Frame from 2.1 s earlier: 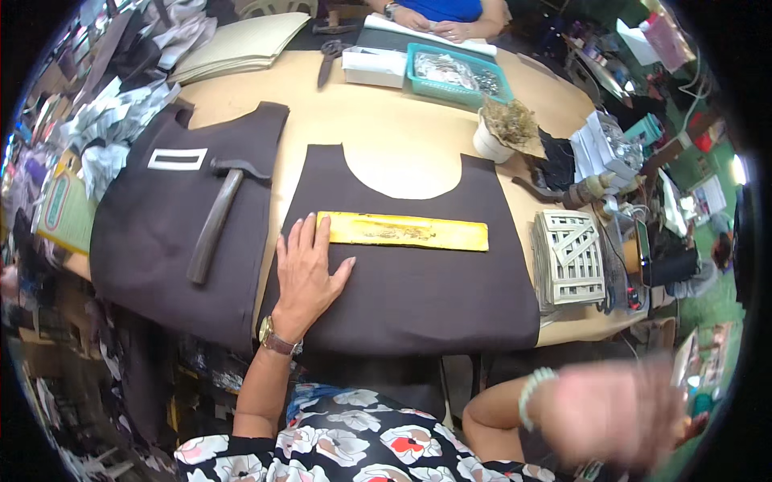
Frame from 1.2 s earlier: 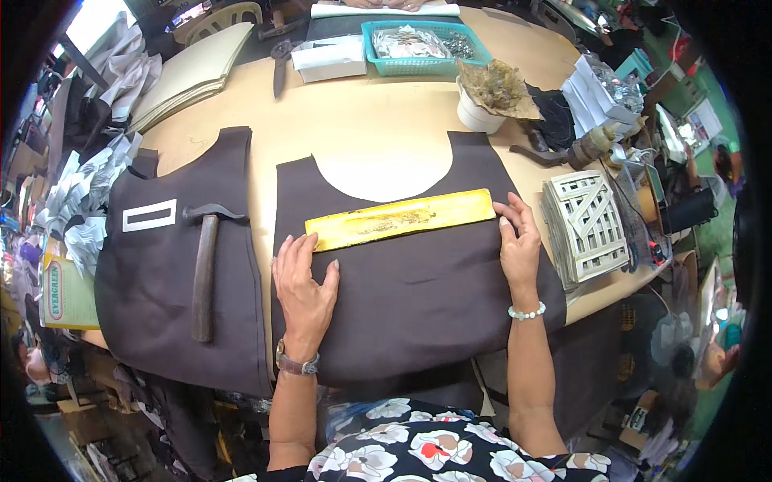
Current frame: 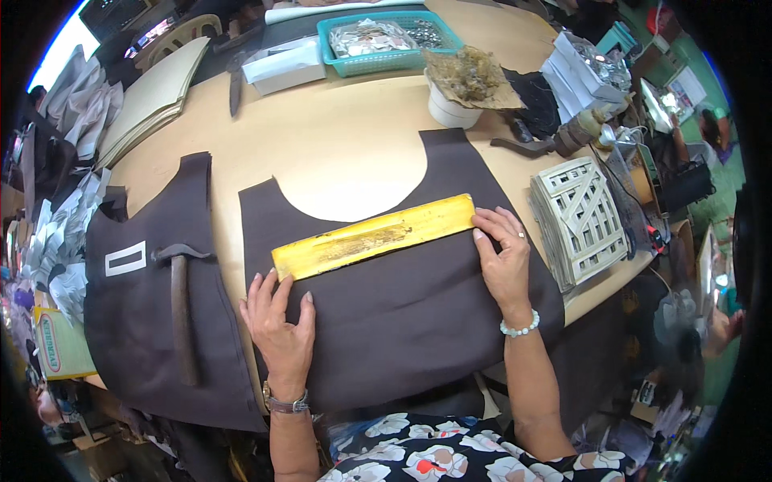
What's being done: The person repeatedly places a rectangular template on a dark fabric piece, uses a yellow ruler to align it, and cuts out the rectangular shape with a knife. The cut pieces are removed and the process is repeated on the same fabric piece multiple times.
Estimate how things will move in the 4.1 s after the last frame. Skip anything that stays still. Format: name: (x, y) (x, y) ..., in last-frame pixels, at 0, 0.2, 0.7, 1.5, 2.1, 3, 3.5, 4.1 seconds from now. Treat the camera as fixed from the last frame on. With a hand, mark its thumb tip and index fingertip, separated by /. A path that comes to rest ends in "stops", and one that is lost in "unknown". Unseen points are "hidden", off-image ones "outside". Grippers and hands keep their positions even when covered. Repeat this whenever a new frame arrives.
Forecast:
yellow ruler: (374, 236) (372, 238) (374, 235) (371, 237) (374, 234) (380, 224) (388, 227) (389, 226)
left hand: (304, 299)/(289, 277) (302, 301)/(287, 277) (304, 298)/(289, 275) (309, 298)/(290, 279) (317, 291)/(298, 268) (320, 236)/(316, 229) (309, 250)/(312, 239) (306, 247)/(307, 239)
right hand: (479, 233)/(474, 219) (477, 233)/(474, 219) (476, 234)/(475, 217) (478, 234)/(477, 215) (471, 228)/(473, 212) (559, 244)/(563, 232) (574, 264)/(587, 262) (572, 253)/(584, 244)

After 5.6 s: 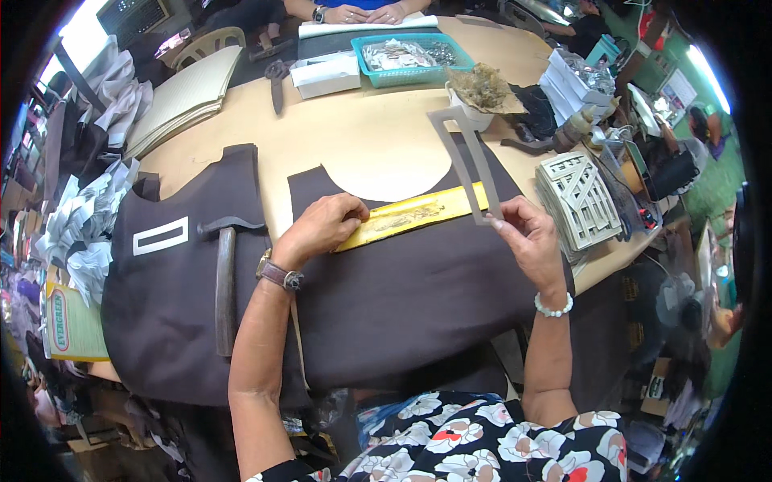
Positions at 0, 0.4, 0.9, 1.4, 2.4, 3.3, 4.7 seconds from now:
white rectangular frame template: (466, 165) (429, 189) (427, 241) stops
left hand: (357, 222)/(360, 215) (355, 222)/(361, 218) (362, 235)/(361, 218) (364, 254)/(362, 220) stops
right hand: (496, 225)/(492, 215) (477, 220)/(466, 208) (472, 224)/(470, 200) (468, 226)/(469, 200) (466, 225)/(468, 201) (478, 222)/(485, 196) (474, 239)/(480, 222)

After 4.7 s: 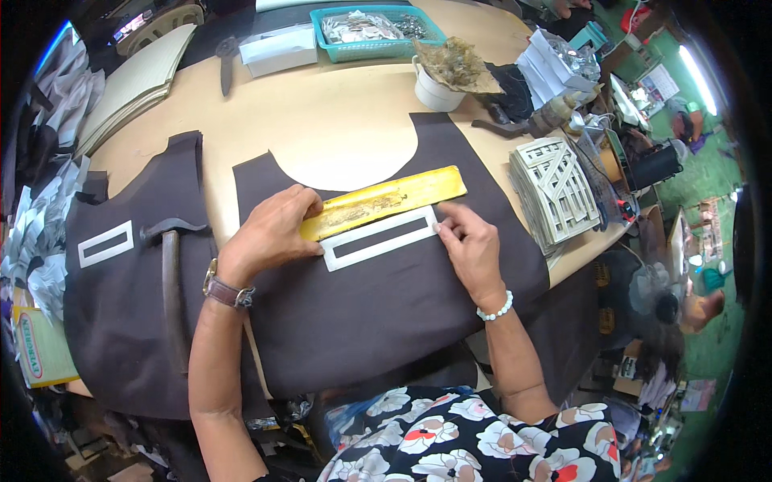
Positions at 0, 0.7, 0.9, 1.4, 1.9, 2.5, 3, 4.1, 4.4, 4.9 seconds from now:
yellow ruler: (379, 202) (373, 197) (369, 199) (368, 192) (369, 199) (368, 192) (334, 118) stops
white rectangular frame template: (380, 237) (404, 235) (390, 242) (386, 241) (386, 241) (386, 241) (386, 241) hidden (71, 281) (68, 186)
dark fabric vest panel: (391, 277) (391, 277) (391, 277) (391, 277) (391, 277) (391, 277) (389, 263) outside (145, 368) (123, 282)
left hand: (318, 248)/(313, 212) (316, 264)/(325, 239) (307, 271)/(320, 244) (315, 267)/(333, 243) (309, 280)/(330, 255) (324, 297)/(293, 266) (295, 302)/(256, 273) unknown
right hand: (439, 227)/(445, 208) (339, 261)/(332, 224) (372, 246)/(368, 203) (448, 194)/(441, 168) (404, 263)/(391, 227) (390, 203)/(370, 189) (419, 157)/(432, 144) (139, 430)/(62, 233) (158, 250)/(167, 167) (170, 148)/(191, 97)

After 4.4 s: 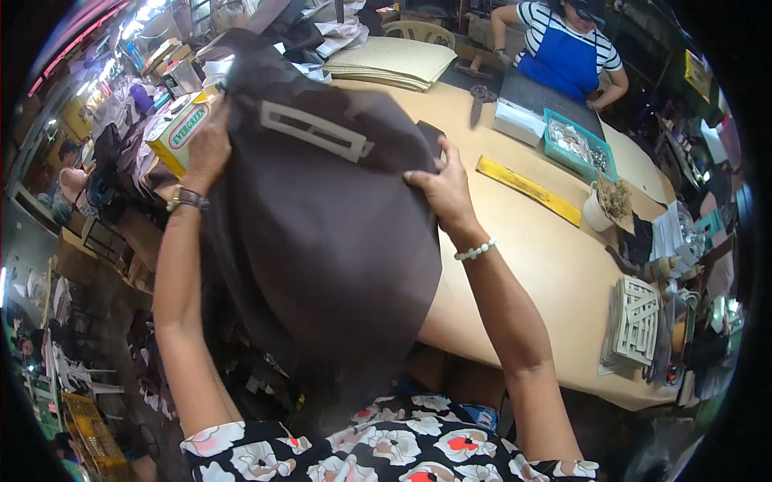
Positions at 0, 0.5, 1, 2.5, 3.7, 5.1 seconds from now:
white rectangular frame template: (314, 130) (344, 81) (362, 131) (347, 143) stops
dark fabric vest panel: (326, 223) (347, 166) (356, 190) (349, 201) stops
hammer with wooden handle: hidden hidden hidden hidden (447, 183) (389, 196)
left hand: (215, 129)/(225, 97) (260, 77)/(273, 49) (268, 176)/(258, 149) (355, 146)/(334, 130) (382, 158)/(358, 142) (335, 140)/(334, 129)
right hand: (407, 174)/(437, 140) (437, 130)/(464, 112) (439, 162)/(468, 149) (424, 166)/(445, 149) (410, 218)/(399, 204) (544, 398)/(564, 394)

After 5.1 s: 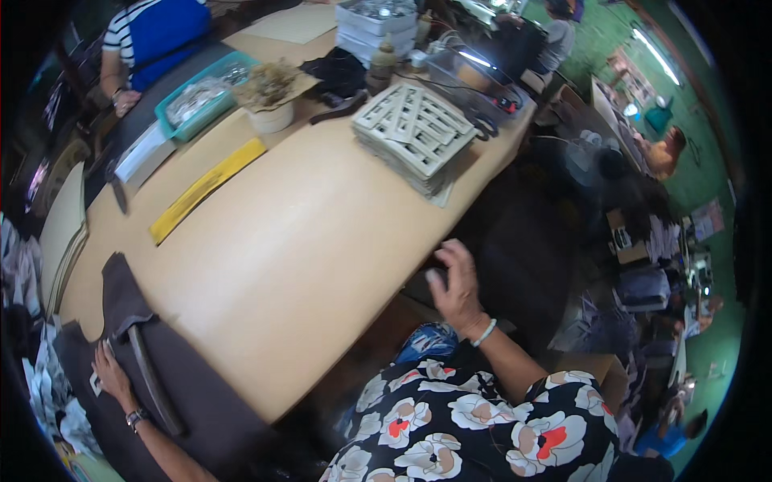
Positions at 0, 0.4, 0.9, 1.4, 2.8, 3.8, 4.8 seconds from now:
dark fabric vest panel: (513, 259) (521, 248) (522, 244) (528, 241) (274, 263) (300, 278) (284, 270)
left hand: (107, 349)/(99, 341) (105, 353)/(95, 344) (99, 351)/(82, 344) (241, 324)/(221, 288) (279, 332)/(220, 315) (381, 326)/(341, 301) (369, 309)/(329, 274)
right hand: (430, 275)/(440, 253) (437, 247)/(440, 231) (464, 242)/(462, 241) (482, 225)/(480, 231) (277, 209)/(272, 172) (340, 305)/(322, 289) (186, 186)/(199, 165)

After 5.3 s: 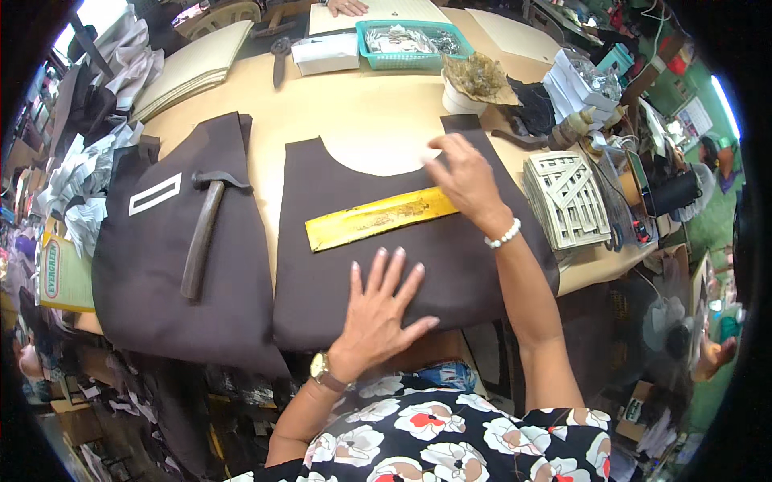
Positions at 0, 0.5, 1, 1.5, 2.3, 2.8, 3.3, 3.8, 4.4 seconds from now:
dark fabric vest panel: (410, 253) (410, 253) (411, 275) (414, 272) (403, 273) stops

